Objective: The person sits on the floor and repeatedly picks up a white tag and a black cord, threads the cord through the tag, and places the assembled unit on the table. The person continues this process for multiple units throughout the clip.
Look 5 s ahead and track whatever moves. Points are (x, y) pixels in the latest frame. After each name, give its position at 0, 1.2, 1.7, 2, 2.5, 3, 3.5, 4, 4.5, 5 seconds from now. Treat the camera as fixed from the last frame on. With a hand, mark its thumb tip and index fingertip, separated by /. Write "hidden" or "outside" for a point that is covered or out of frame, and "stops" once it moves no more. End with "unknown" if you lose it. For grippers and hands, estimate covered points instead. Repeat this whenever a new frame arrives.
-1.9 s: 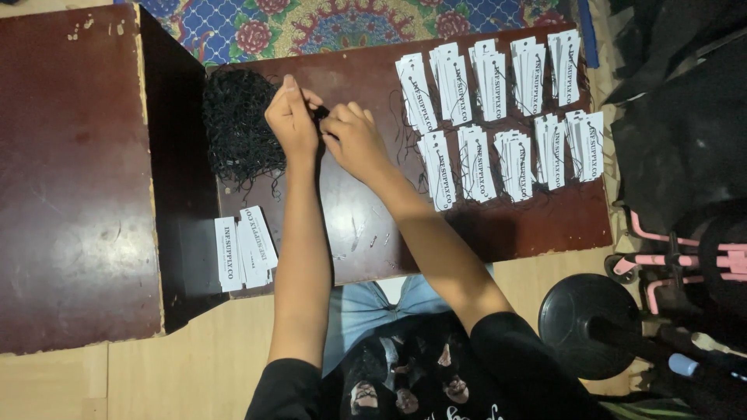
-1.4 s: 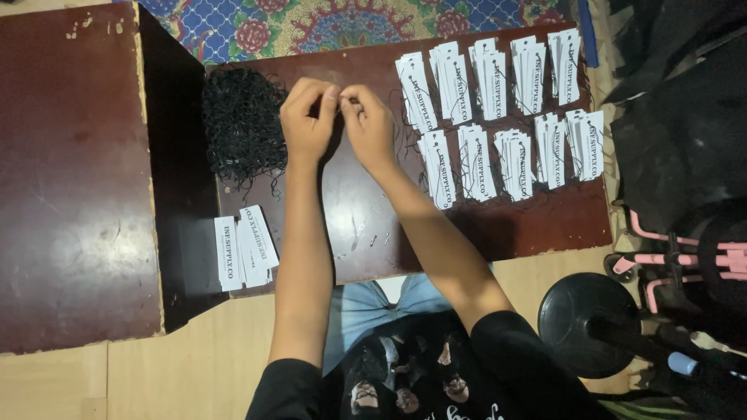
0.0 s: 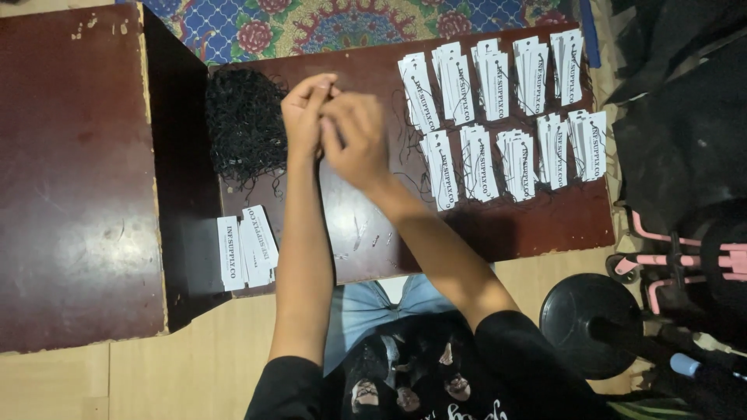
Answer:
white printed tag: (260, 238) (298, 130) (342, 90) (342, 91) (341, 91) (334, 99) (340, 98) (343, 92) (348, 116) (334, 94)
left hand: (326, 83)/(333, 78) (331, 85)/(333, 64) (322, 77)/(323, 66) (324, 78)/(328, 73) (320, 77)/(330, 80) (316, 76)/(323, 87) (321, 74)/(328, 86) (330, 77)/(339, 85) (341, 79)/(348, 90) (313, 77)/(318, 76)
right hand: (330, 118)/(324, 111) (318, 129)/(303, 110) (357, 99)/(344, 86) (336, 100)/(345, 94) (337, 101)/(335, 74) (331, 106)/(325, 73) (331, 101)/(328, 75) (351, 89)/(340, 79) (351, 90)/(349, 88) (352, 124)/(337, 121)

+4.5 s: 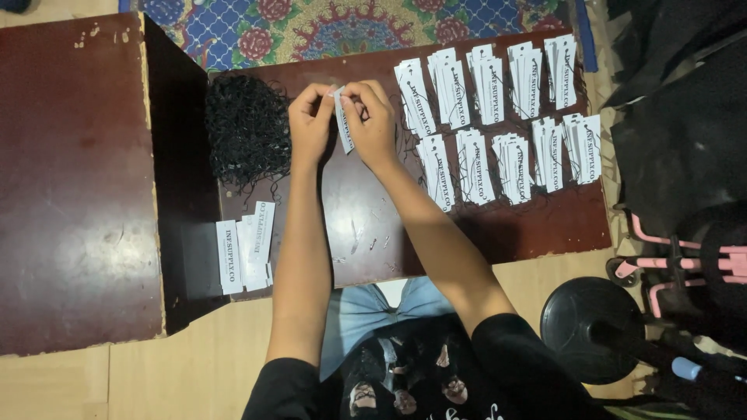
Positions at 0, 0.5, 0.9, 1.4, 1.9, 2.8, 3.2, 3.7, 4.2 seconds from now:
white printed tag: (343, 121) (329, 99) (301, 97) (322, 90) (339, 64) (413, 94) stops
thin black cord: (335, 93) (319, 102) (303, 110) (316, 97) hidden hidden hidden hidden hidden
thin black cord: hidden hidden hidden hidden hidden hidden hidden (304, 121) (326, 98)
left hand: (335, 85)/(342, 96) (308, 83)/(313, 82) (274, 84)/(279, 79) (295, 81)/(303, 76) (266, 78)/(292, 78) (269, 75)/(295, 75) (261, 86)/(296, 98) (267, 89)/(296, 113) (314, 88)/(327, 112)
right hand: (345, 96)/(344, 94) (345, 130)/(331, 127) (323, 132)/(323, 125) (333, 113)/(333, 95) (348, 96)/(355, 80) (408, 117)/(429, 97) (331, 126)/(334, 107) (311, 131)/(313, 129) (335, 97)/(346, 106)

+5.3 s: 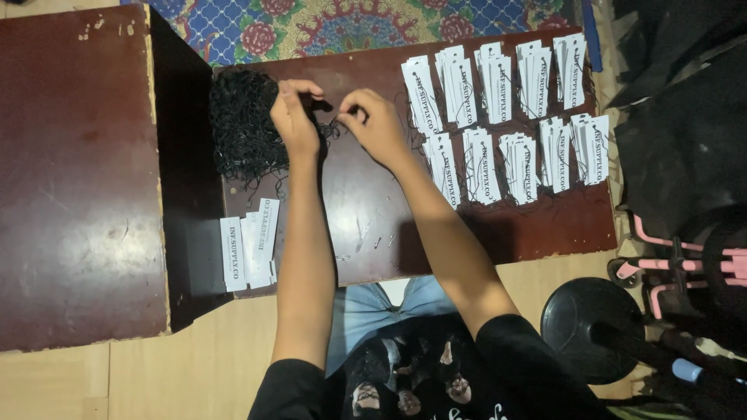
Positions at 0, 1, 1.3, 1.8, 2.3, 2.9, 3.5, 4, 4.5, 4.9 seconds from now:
white printed tag: (266, 229) (266, 229) (266, 229) (266, 229) (260, 237) (270, 207) (338, 96) (352, 93) (354, 98) (364, 99)
thin black cord: (331, 118) (342, 91) (339, 94) (337, 91) (335, 88) (331, 78) hidden hidden hidden (353, 92)
left hand: (278, 80)/(318, 93) (330, 89)/(344, 116) (332, 87)/(343, 93) (269, 83)/(278, 84) (329, 85)/(336, 83) (324, 83)/(326, 75) (323, 82)/(328, 68) (334, 85)/(340, 72) (343, 88)/(350, 82) (345, 89)/(357, 93)
right hand: (342, 115)/(343, 109) (346, 99)/(349, 96) (332, 117)/(337, 118) (330, 126)/(332, 132) (250, 220)/(262, 197) (274, 200)/(271, 192) (343, 104)/(332, 90) (352, 96)/(343, 70) (352, 94)/(347, 87) (362, 91)/(359, 91)

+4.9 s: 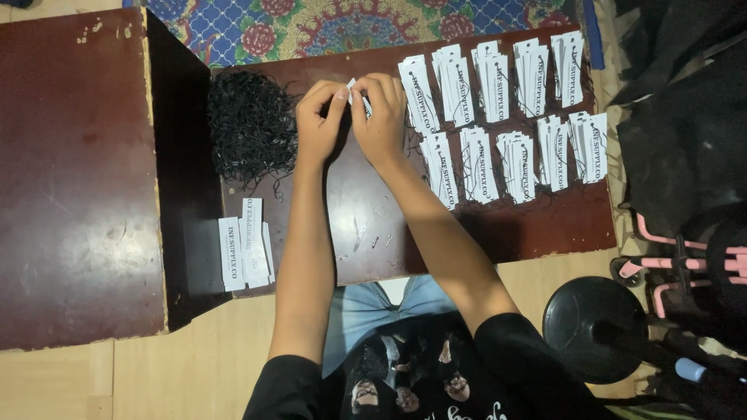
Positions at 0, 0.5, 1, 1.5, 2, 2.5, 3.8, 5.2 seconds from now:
white printed tag: (361, 99) (319, 95) (326, 96) (379, 55) (460, 80) (454, 81) (454, 88) (454, 88)
thin black cord: (349, 92) (306, 113) (319, 99) hidden hidden hidden hidden hidden
left hand: (342, 89)/(353, 93) (286, 80)/(294, 79) (297, 77)/(307, 75) (268, 77)/(299, 72) (265, 74)/(298, 70) (266, 75)/(298, 71) (273, 76)/(304, 82) (304, 85)/(315, 85)
right hand: (358, 90)/(355, 91) (331, 162)/(327, 161) (326, 117)/(332, 95) (376, 85)/(388, 72) (457, 104)/(471, 97) (449, 109)/(468, 104) (360, 116)/(362, 99) (319, 131)/(320, 125)

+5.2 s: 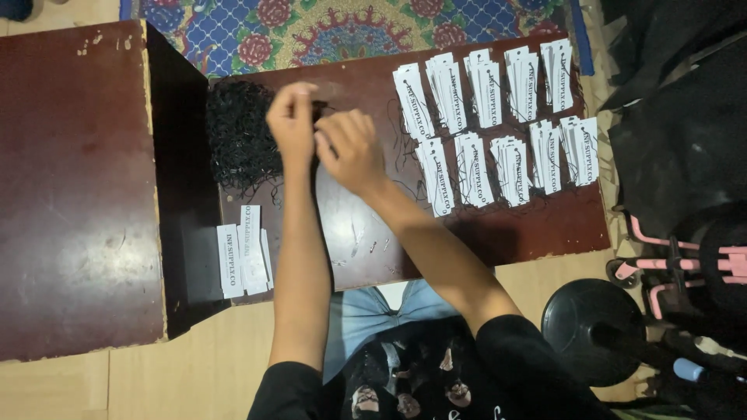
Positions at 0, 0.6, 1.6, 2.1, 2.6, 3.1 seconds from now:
white printed tag: (250, 237) (257, 236) (310, 109) (344, 99) (350, 95) (354, 97)
thin black cord: (319, 106) (328, 96) (324, 84) hidden hidden hidden
left hand: (302, 89)/(313, 89) (317, 86)/(328, 88) (324, 96)/(327, 88) (328, 87)/(336, 86) (334, 92)/(343, 85) (334, 91)/(342, 84)
right hand: (317, 134)/(318, 128) (252, 226)/(252, 192) (315, 116)/(329, 87) (340, 108)/(350, 105) (360, 102)/(348, 97) (355, 100)/(352, 93)

